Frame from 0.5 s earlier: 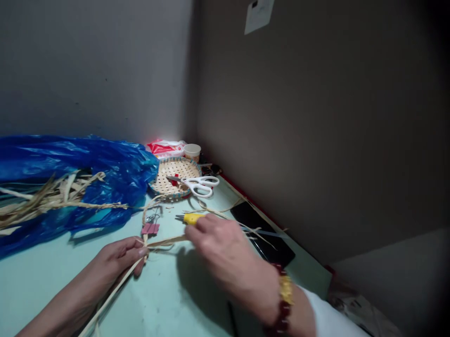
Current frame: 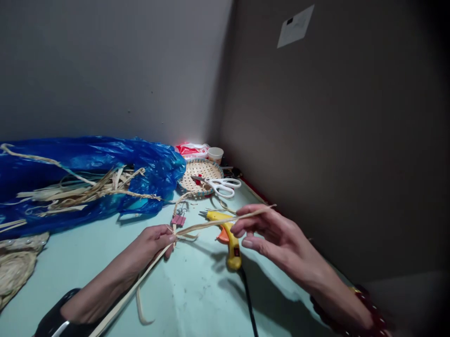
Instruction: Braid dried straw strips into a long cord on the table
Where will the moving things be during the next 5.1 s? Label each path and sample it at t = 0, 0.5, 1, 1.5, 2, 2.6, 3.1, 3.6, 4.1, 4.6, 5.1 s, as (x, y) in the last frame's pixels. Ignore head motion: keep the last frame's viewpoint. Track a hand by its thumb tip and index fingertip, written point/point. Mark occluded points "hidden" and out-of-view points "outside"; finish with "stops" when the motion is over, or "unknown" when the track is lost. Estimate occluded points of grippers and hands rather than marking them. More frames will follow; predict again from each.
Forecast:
long dried straw strip: (229, 220) (223, 211) (192, 251) (177, 256) (183, 258) (194, 268) (194, 266) (207, 261) (182, 224) (247, 177) (247, 229)
right hand: (245, 235)/(237, 217) (230, 201)/(221, 211) (194, 227)/(194, 228) (177, 235)/(182, 238) (188, 251)/(182, 224) (185, 241)/(185, 231) (191, 238)/(187, 230) (198, 226)/(194, 222) (195, 233)/(194, 237) (261, 192)/(254, 176) (202, 236)/(205, 247)

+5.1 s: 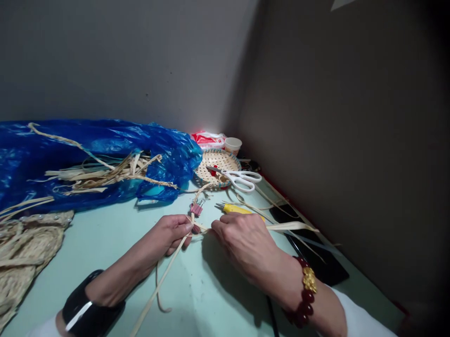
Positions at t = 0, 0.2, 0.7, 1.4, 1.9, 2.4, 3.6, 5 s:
long dried straw strip: (271, 227) (273, 226) (280, 266) (253, 247) (258, 249) (258, 250) (263, 247) hidden
left hand: (199, 223)/(200, 232) (199, 225)/(198, 235) (199, 225)/(191, 237) (196, 227)/(189, 236) (192, 224)/(193, 238) (189, 227)/(192, 240) (203, 225)/(197, 234) unknown
right hand: (221, 229)/(223, 241) (229, 233)/(224, 241) (210, 236)/(205, 227) (199, 232)/(198, 231) (197, 222)/(199, 238) (200, 224)/(201, 241) (201, 224)/(194, 239) (201, 250)/(192, 248)

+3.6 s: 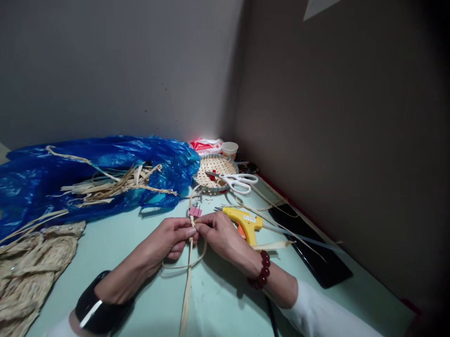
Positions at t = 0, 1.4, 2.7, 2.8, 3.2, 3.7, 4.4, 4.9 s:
right hand: (200, 228)/(194, 242) (200, 252)/(192, 250) (198, 199)/(197, 205) (198, 200)/(195, 206) (204, 208)/(198, 217) (208, 218)/(204, 219) (194, 232)/(191, 246) (191, 229)/(188, 243)

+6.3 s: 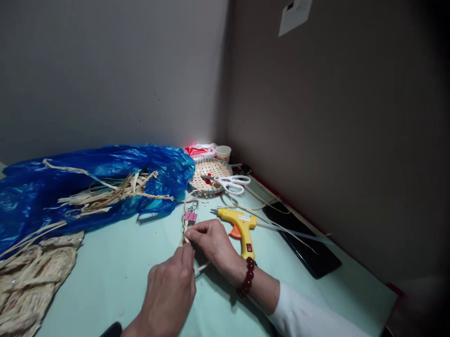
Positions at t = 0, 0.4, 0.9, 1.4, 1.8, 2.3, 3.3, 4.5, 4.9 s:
left hand: (183, 255)/(191, 250) (187, 260)/(196, 257) (187, 233)/(185, 234) (191, 232)/(187, 240) (189, 234)/(188, 241) (187, 236)/(179, 248) (189, 242)/(184, 251) (184, 243)/(184, 254) (188, 253)/(193, 256)
right hand: (189, 234)/(186, 244) (191, 236)/(187, 246) (185, 234)/(183, 246) (189, 236)/(184, 247) (193, 239)/(191, 249) (196, 257)/(190, 255) (196, 242)/(197, 254) (194, 237)/(192, 244) (194, 239)/(192, 243)

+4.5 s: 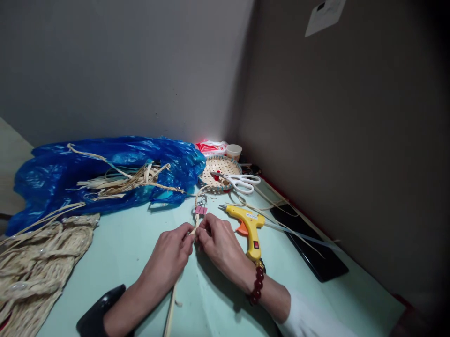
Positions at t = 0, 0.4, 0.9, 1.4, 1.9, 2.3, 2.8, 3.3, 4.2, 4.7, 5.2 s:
left hand: (194, 234)/(193, 244) (197, 243)/(201, 247) (201, 240)/(204, 237) (204, 227)/(199, 240) (203, 231)/(195, 244) (202, 231)/(197, 243) (202, 232)/(198, 244) (202, 235)/(199, 245) (202, 255)/(205, 257) (205, 231)/(201, 239) (200, 236)/(195, 248)
right hand: (203, 229)/(201, 235) (203, 231)/(201, 234) (203, 231)/(205, 233) (203, 230)/(203, 236) (207, 232)/(207, 235) (205, 234)/(204, 245) (198, 255)/(195, 254) (202, 230)/(203, 244) (201, 233)/(200, 245) (203, 235)/(199, 247) (210, 239)/(212, 248)

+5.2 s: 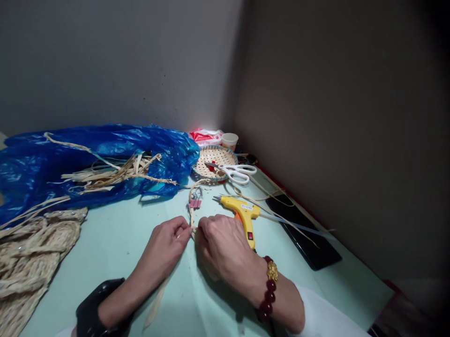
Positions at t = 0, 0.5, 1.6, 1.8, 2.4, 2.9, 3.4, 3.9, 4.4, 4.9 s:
left hand: (192, 228)/(187, 241) (192, 228)/(190, 238) (187, 232)/(187, 246) (192, 244)/(195, 255) (198, 227)/(198, 225) (195, 228)/(192, 237) (194, 230)/(187, 243) (194, 231)/(191, 240) (191, 232)/(190, 250) (193, 235)/(193, 251)
right hand: (203, 232)/(205, 240) (197, 251)/(191, 249) (197, 230)/(198, 245) (197, 230)/(201, 248) (195, 232)/(187, 243) (200, 232)/(199, 245) (199, 246)/(195, 246) (192, 235)/(194, 239) (193, 232)/(191, 243) (197, 232)/(197, 247)

